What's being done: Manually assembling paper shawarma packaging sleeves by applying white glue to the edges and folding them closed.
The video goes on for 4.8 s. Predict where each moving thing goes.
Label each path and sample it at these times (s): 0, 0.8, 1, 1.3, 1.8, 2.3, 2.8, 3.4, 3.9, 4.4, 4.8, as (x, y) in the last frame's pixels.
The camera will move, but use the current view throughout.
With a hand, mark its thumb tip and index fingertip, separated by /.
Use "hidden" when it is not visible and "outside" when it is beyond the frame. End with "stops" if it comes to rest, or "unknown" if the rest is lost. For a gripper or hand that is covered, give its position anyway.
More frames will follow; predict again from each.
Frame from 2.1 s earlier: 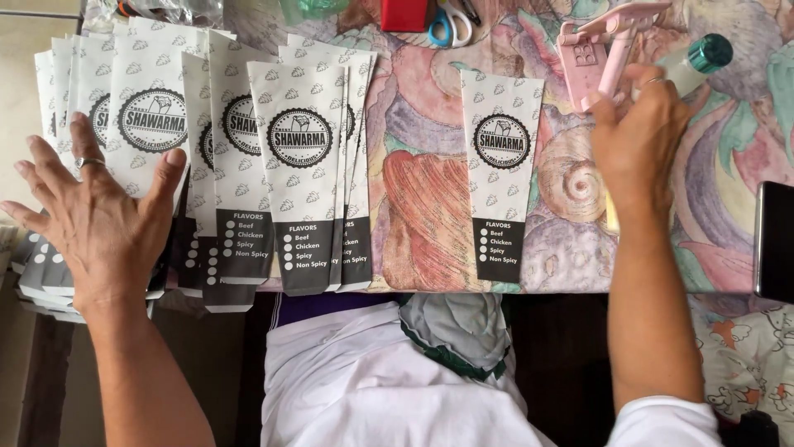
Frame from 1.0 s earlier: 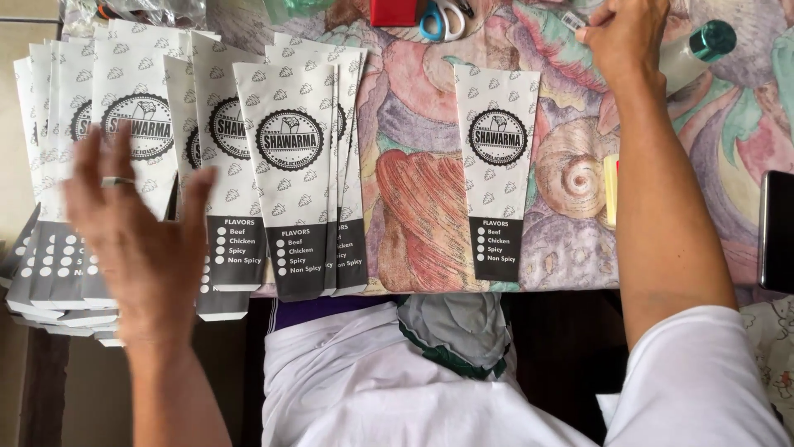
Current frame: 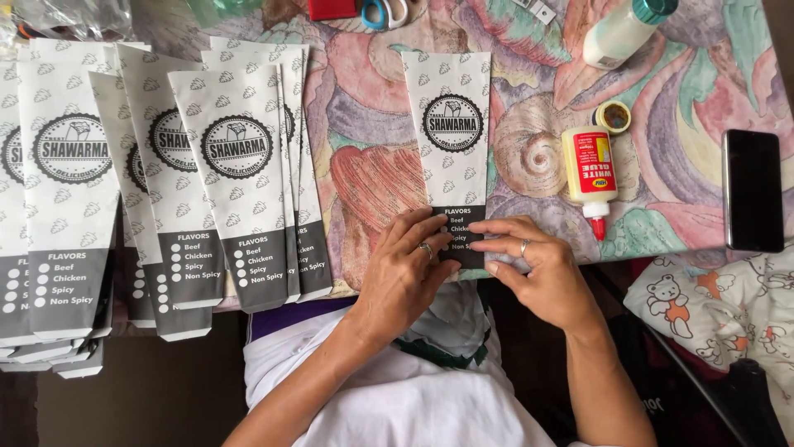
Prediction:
shawarma paper sleeve: (453, 155) (527, 152) stops
shawarma paper sleeve: (242, 184) (352, 172) (409, 160) (415, 162) (415, 167) (445, 149) (418, 162) (416, 161) (416, 160) (418, 162) (466, 155)
left hand: (459, 261)/(449, 237) (377, 225)/(387, 185) (442, 203)/(443, 169) (413, 253)/(415, 246) (414, 270)/(410, 253) (431, 204)/(402, 186) (412, 230)/(403, 228) (423, 277)/(418, 275) (425, 262)/(418, 263) (413, 272)/(423, 242) (470, 267)/(485, 232)
right hand: (483, 258)/(469, 244) (526, 244)/(516, 211) (528, 243)/(517, 209) (449, 272)/(447, 266) (435, 275)/(432, 273) (473, 272)/(469, 265) (455, 274)/(454, 270) (436, 275)/(438, 271) (433, 264)/(442, 263) (481, 253)/(471, 244) (531, 251)/(526, 230)

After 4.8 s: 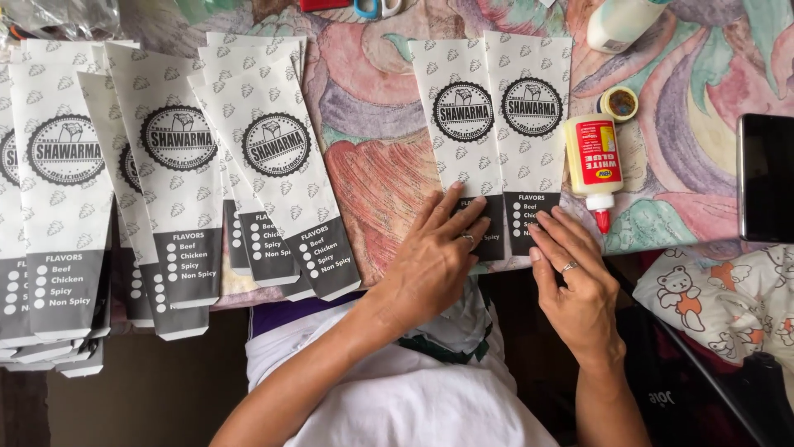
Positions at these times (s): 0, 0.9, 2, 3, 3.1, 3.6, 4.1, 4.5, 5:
shawarma paper sleeve: (287, 178) (287, 178) (407, 151) stops
shawarma paper sleeve: (263, 245) (263, 245) (263, 245) (263, 245) (263, 245) (263, 245) (352, 154) stops
left hand: (471, 261)/(486, 225) (409, 253)/(431, 218) (424, 235)/(447, 203) (424, 258)/(420, 255) (425, 257)/(420, 254) (376, 251)/(389, 242) (368, 241)/(391, 194) (353, 251)/(378, 208) (374, 279)/(370, 269)
right hand: (533, 244)/(528, 223) (544, 249)/(536, 232) (491, 254)/(485, 233) (439, 260)/(444, 261) (440, 258)/(442, 259) (444, 258)/(438, 256) (446, 262)/(431, 253) (450, 261)/(430, 252) (379, 277)/(384, 266)

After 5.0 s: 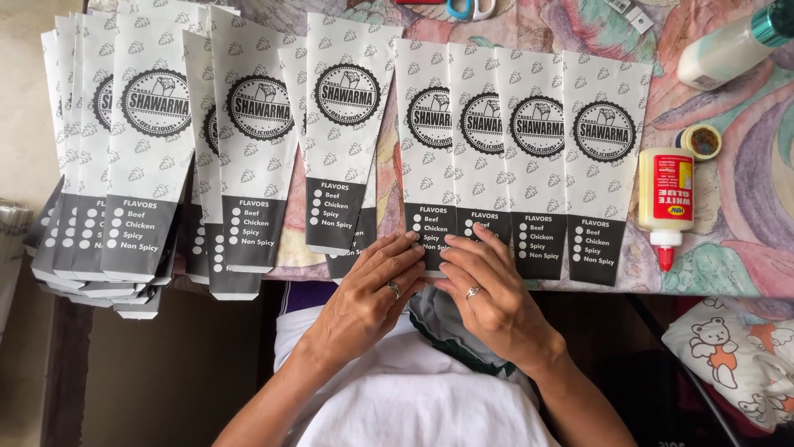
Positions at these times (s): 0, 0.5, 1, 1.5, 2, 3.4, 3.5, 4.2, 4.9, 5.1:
shawarma paper sleeve: (344, 129) (344, 129) (344, 129) (361, 135) (373, 141) (375, 154) (375, 153) (374, 153) (366, 158) (368, 159)
shawarma paper sleeve: hidden hidden hidden (308, 133) (322, 150) (318, 145) stops
left hand: (429, 276)/(427, 265) (425, 263)/(422, 260) (390, 242)/(404, 239) (377, 215)/(363, 182) (357, 215)/(337, 165) (377, 282)/(378, 273) (375, 279)/(378, 270) (375, 263)/(372, 262) (357, 260)/(372, 255) (334, 250)/(335, 232)
right hand: (433, 275)/(440, 265) (437, 267)/(444, 266) (443, 264)/(443, 264) (447, 266)/(442, 262) (447, 266)/(442, 263) (405, 277)/(406, 271) (387, 278)/(394, 271) (392, 266)/(396, 267) (397, 264)/(394, 263) (394, 268)/(386, 263)

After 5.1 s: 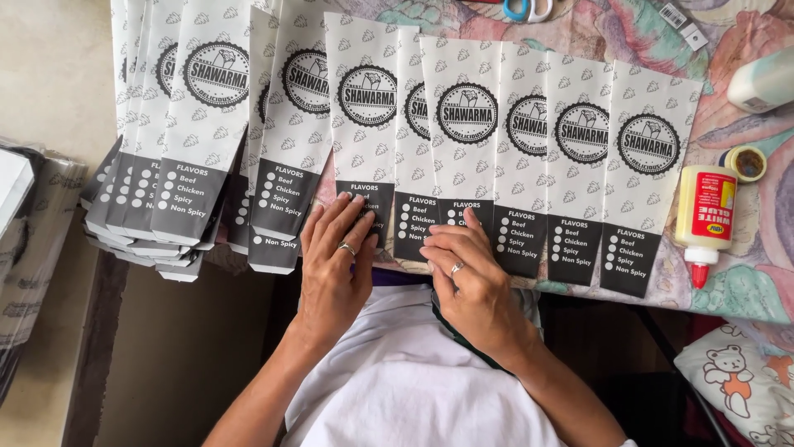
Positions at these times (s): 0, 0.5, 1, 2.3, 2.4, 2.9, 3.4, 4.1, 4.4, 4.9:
shawarma paper sleeve: (299, 115) (299, 115) (299, 115) (299, 115) (299, 115) (299, 115) (297, 112) (183, 72) (149, 73) (138, 80)
left hand: (371, 235)/(375, 217) (408, 252)/(412, 223) (414, 253)/(416, 226) (347, 250)/(348, 243) (348, 246)/(346, 241) (345, 242)/(345, 238) (294, 197)/(235, 168) (177, 156)/(142, 149) (158, 143)/(88, 115) (320, 207)/(315, 175)
right hand: (429, 258)/(423, 253) (450, 266)/(448, 245) (441, 261)/(446, 241) (359, 252)/(369, 253) (361, 248)/(370, 252) (369, 247)/(371, 247) (371, 249)/(372, 247) (371, 243)/(369, 246) (370, 244)/(368, 246) (369, 248)/(355, 237)

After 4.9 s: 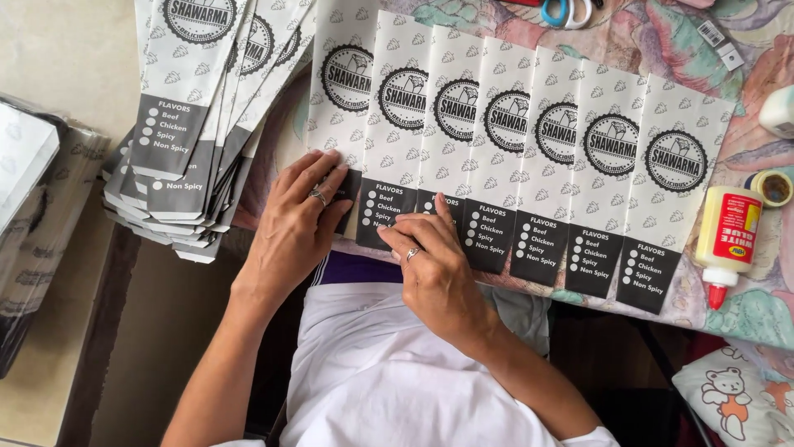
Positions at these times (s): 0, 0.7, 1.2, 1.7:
left hand: (348, 200)/(347, 167) (320, 240)/(323, 224) (320, 226)/(318, 220) (326, 221)/(316, 211)
right hand: (394, 245)/(382, 233) (328, 239)/(337, 232) (332, 229)/(340, 230) (344, 226)/(340, 230)

